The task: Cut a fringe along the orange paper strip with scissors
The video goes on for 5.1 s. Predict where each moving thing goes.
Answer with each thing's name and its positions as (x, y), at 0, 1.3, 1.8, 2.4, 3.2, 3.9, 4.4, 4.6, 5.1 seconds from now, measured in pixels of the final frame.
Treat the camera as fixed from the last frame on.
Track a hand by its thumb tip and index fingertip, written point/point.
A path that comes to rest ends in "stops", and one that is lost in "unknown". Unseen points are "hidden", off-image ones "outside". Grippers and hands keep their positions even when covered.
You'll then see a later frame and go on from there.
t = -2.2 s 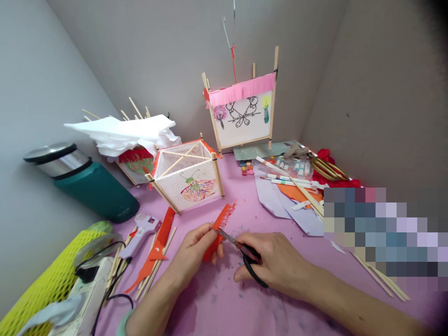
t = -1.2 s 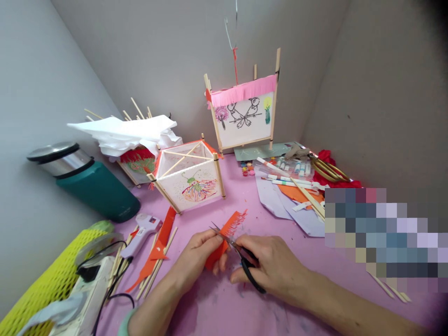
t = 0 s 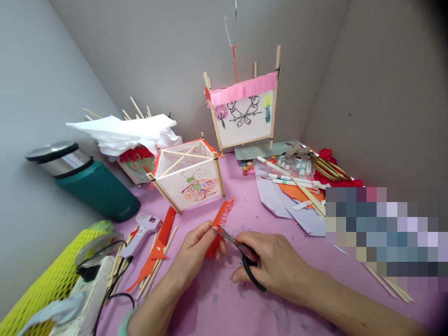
right hand: (234, 278)/(245, 259) (235, 268)/(244, 257) (232, 275)/(244, 259) (231, 268)/(244, 259) (234, 272)/(242, 254) (229, 263)/(236, 253) (228, 268)/(237, 254) (227, 266)/(236, 256) (227, 264)/(236, 255)

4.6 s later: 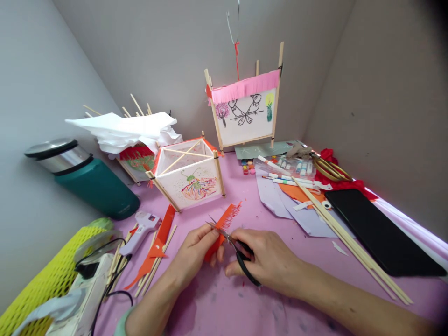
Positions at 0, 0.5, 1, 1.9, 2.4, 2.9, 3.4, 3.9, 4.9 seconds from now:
orange fringed paper strip: (222, 228) (222, 229) (212, 220) (215, 222) (220, 226) (220, 227) (220, 228) (218, 225) (215, 221)
left hand: (223, 230)/(227, 242) (222, 231)/(225, 244) (216, 224)/(216, 235) (218, 224)/(219, 240) (222, 228)/(224, 241) (222, 230)/(225, 244) (221, 229)/(222, 243) (221, 230)/(221, 242) (219, 227)/(220, 238)

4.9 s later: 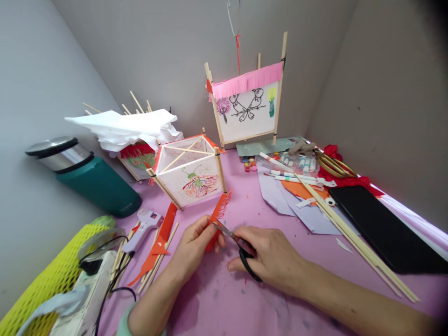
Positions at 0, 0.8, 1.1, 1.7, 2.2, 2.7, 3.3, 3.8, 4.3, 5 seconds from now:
orange fringed paper strip: (217, 218) (217, 220) (221, 223) (222, 226) (222, 227) (226, 234) (226, 235) (228, 237) (228, 237) (220, 226)
black-handled scissors: (239, 244) (240, 242) (239, 244) (239, 245) (240, 243) (244, 251) (248, 259) (245, 258) stops
left hand: (221, 224)/(222, 236) (220, 223)/(221, 237) (222, 226)/(224, 240) (223, 229)/(224, 241) (225, 228)/(224, 240) (228, 233)/(232, 246) (228, 233)/(232, 251) (228, 235)/(230, 254) (228, 236)/(230, 254) (223, 229)/(223, 240)
right hand: (229, 267)/(238, 249) (231, 262)/(242, 251) (230, 266)/(241, 251) (228, 265)/(242, 252) (229, 262)/(242, 250) (234, 277)/(247, 261) (236, 285)/(241, 268) (231, 291)/(239, 270) (229, 289)/(237, 270) (233, 292)/(244, 262)

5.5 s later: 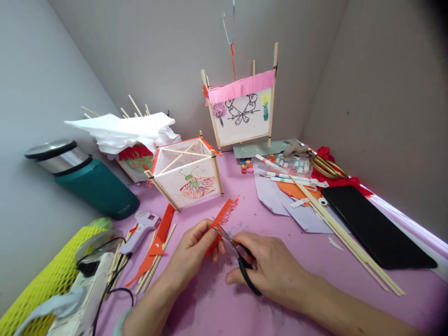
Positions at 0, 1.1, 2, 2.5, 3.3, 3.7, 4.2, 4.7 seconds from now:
orange fringed paper strip: (219, 223) (220, 227) (223, 233) (217, 224) (219, 226) (224, 231) stops

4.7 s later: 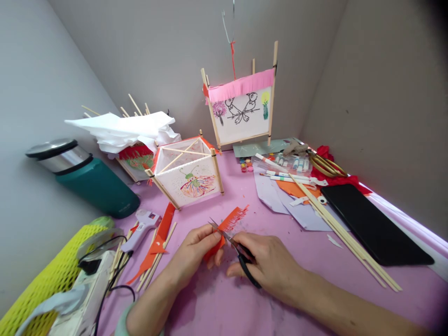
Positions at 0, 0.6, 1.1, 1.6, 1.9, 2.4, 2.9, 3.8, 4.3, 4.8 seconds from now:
orange fringed paper strip: (223, 231) (216, 219) (217, 220) (218, 222) (222, 224) (222, 226) (221, 227) (223, 229) (217, 221) (218, 220)
left hand: (224, 233)/(224, 245) (219, 225)/(219, 236) (219, 225)/(220, 236) (220, 225)/(221, 239) (222, 229)/(225, 242) (222, 228)/(225, 242) (221, 227)/(223, 245) (223, 230)/(225, 246) (220, 226)/(221, 236) (220, 226)/(221, 236)

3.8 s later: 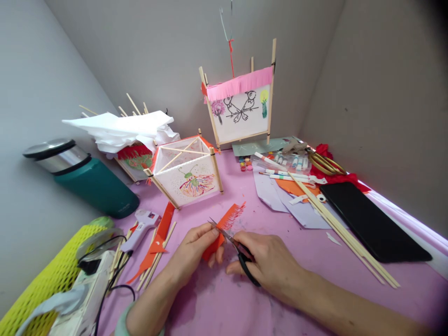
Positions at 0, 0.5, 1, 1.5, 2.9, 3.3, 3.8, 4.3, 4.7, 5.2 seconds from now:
orange fringed paper strip: (223, 228) (216, 220) (217, 219) (217, 221) (221, 226) (220, 225) (220, 224) (222, 227) (221, 229) (219, 226)
left hand: (222, 229)/(224, 245) (219, 225)/(221, 235) (220, 225)/(220, 235) (220, 224)/(220, 236) (221, 227)/(223, 242) (222, 227)/(223, 241) (220, 226)/(224, 238) (222, 228)/(223, 242) (220, 230)/(221, 244) (220, 228)/(223, 239)
right hand: (226, 268)/(238, 256) (228, 264)/(239, 252) (226, 266)/(237, 252) (228, 263)/(241, 256) (230, 258)/(237, 255) (230, 257)/(239, 255) (228, 270)/(242, 256) (227, 269)/(240, 256) (228, 264)/(240, 257) (228, 272)/(242, 258)

